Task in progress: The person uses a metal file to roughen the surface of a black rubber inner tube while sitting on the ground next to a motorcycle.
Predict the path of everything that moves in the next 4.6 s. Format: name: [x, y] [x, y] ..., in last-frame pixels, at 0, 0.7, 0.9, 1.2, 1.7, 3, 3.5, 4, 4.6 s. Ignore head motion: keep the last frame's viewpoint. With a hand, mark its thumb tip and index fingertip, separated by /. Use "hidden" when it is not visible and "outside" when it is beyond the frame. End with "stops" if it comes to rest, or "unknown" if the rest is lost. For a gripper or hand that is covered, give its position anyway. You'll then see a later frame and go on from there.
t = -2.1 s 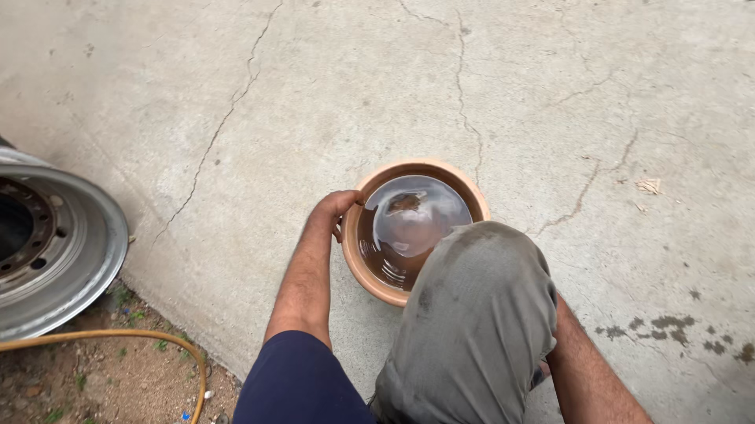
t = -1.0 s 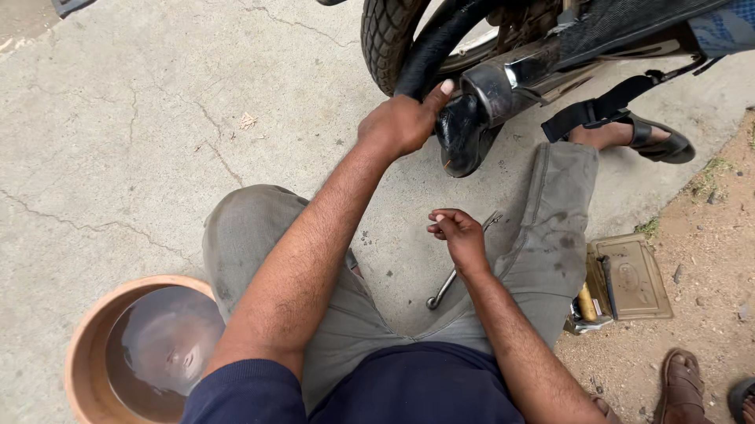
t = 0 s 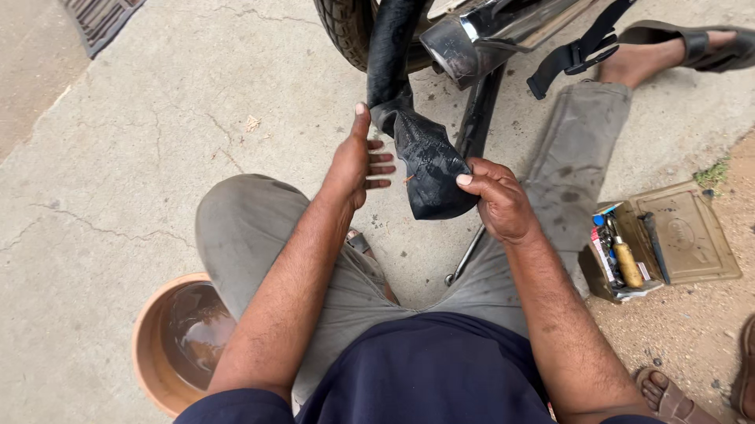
black rubber inner tube: [415, 141] [384, 139] [402, 133] [407, 141] [400, 136] [384, 125] [405, 118] [395, 127] [406, 131]
left hand: [363, 112]/[385, 141] [369, 106]/[377, 113] [384, 142]/[412, 163] [402, 154]/[416, 173] [370, 139]/[383, 157] [361, 139]/[359, 156] [372, 127]/[383, 132] [369, 134]/[373, 144] [397, 142]/[392, 158]
right hand: [466, 182]/[447, 175] [436, 187]/[439, 188] [444, 161]/[437, 173] [446, 158]/[450, 178] [446, 183]/[448, 172] [414, 124]/[407, 87] unknown

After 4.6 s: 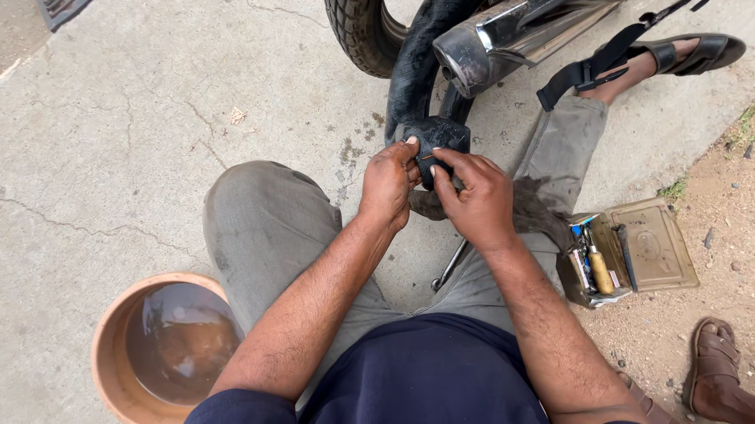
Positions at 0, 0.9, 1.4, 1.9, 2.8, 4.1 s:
black rubber inner tube: [427, 130] [430, 137] [425, 126] [412, 124] [430, 132] [418, 127]
dark dirty rag: [525, 210] [525, 210] [495, 195] [488, 187] [500, 171] hidden
right hand: [435, 168]/[439, 152] [486, 170]/[489, 164] [427, 163]/[432, 148] [439, 121]/[449, 122] [511, 116]/[518, 116] unknown

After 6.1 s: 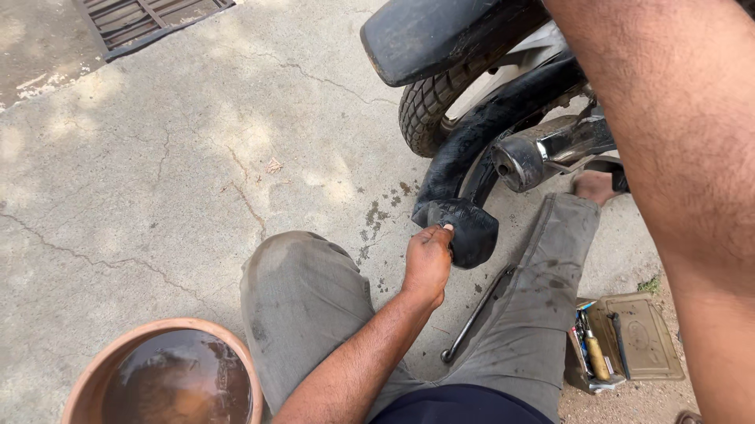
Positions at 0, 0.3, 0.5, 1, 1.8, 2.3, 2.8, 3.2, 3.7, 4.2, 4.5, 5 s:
black rubber inner tube: [454, 214] [455, 210] [460, 226] [485, 225] [525, 235] [525, 227] [523, 232] [526, 235] [498, 223] [446, 219] [457, 209] [465, 217]
flat metal file: hidden hidden hidden hidden [549, 305] [536, 280] [539, 280] [540, 284] [592, 308] [553, 318] [485, 295] [489, 239]
left hand: [450, 227]/[454, 243] [450, 223]/[450, 241] [444, 216]/[451, 231] [455, 229]/[452, 244] [500, 224]/[499, 241] [505, 225]/[497, 244] [499, 230]/[496, 249] [497, 235]/[498, 251] [463, 218]/[470, 231] [403, 219]/[409, 229] [415, 215]/[418, 228] [442, 223]/[452, 227]

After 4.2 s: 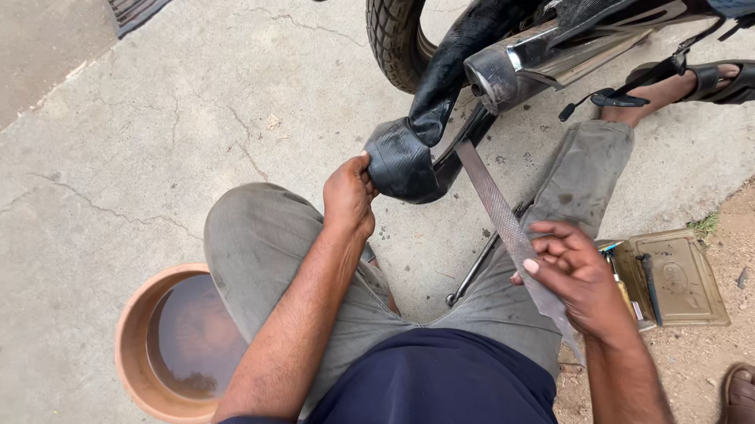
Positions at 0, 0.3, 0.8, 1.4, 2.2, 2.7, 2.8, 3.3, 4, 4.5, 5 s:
black rubber inner tube: [407, 151] [416, 138] [416, 142] [430, 140] [437, 131] [446, 135] [445, 136] [447, 140] [440, 136] [439, 143] [448, 142]
flat metal file: [513, 236] [447, 221] [447, 163] [457, 158] [474, 228] [476, 217] [477, 234] [486, 241] [469, 163] [465, 206] [477, 237]
left hand: [363, 155]/[370, 164] [374, 150]/[378, 161] [392, 151]/[405, 155] [428, 185]/[422, 157] [425, 180]/[424, 161] [438, 182]/[436, 163] [439, 184]/[439, 167] [439, 188]/[438, 172] [450, 181]/[449, 167] [447, 188]/[450, 174] [441, 192]/[443, 178]
right hand: [530, 263]/[530, 230] [509, 274]/[501, 286] [481, 237]/[478, 250] [488, 239]/[481, 249] [514, 299]/[508, 316] [512, 293]/[505, 306] [503, 301]/[497, 312] [512, 307]/[505, 318] [486, 250]/[481, 265] [485, 282]/[479, 296] [508, 304]/[502, 319]

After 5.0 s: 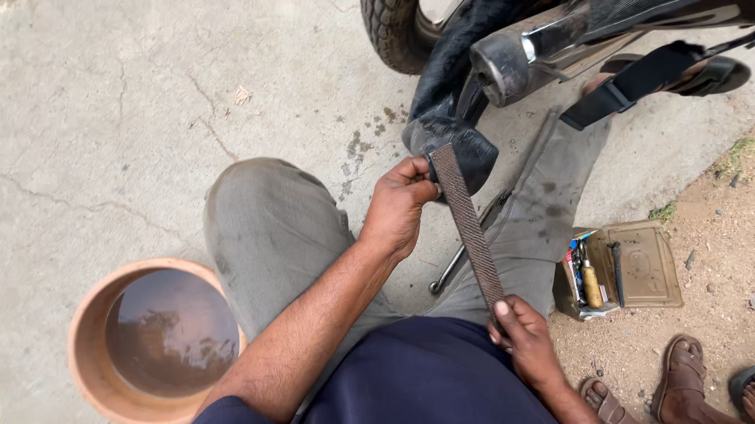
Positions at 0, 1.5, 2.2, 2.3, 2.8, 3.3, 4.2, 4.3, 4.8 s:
flat metal file: [470, 232] [487, 127] [481, 223] [462, 200] [472, 228] [485, 211] [479, 96] [491, 123] [481, 105]
right hand: [498, 298]/[491, 312] [497, 224]/[489, 241] [504, 289]/[501, 307] [483, 275]/[477, 286] [494, 286]/[486, 301] [504, 283]/[499, 301] [486, 188]/[473, 207] [506, 223]/[496, 242] [487, 193]/[480, 217]

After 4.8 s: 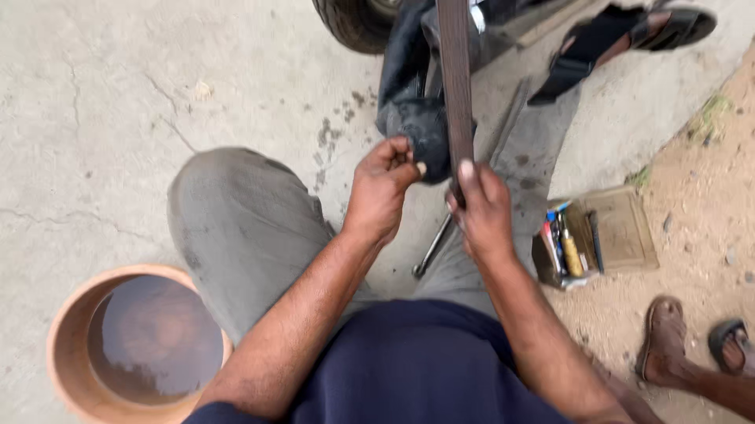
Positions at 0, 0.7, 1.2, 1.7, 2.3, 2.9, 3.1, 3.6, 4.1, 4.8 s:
flat metal file: [457, 82] [468, 167] [460, 111] [462, 87] [466, 88] [471, 97] [465, 217] [466, 173] [478, 118] [463, 211]
left hand: [425, 169]/[422, 154] [424, 179]/[428, 161] [428, 176]/[432, 161] [427, 178]/[432, 167] [429, 178]/[435, 155] [429, 175]/[435, 156] [424, 169]/[429, 151] [427, 166]/[424, 154] [426, 170]/[430, 153] [425, 176]/[432, 159]
right hand: [467, 172]/[461, 195] [499, 244]/[491, 259] [486, 212]/[478, 229] [474, 189]/[464, 205] [476, 188]/[465, 204] [483, 191]/[473, 208] [495, 276]/[490, 293] [496, 256]/[491, 275] [493, 223]/[486, 241] [489, 274]/[483, 288]

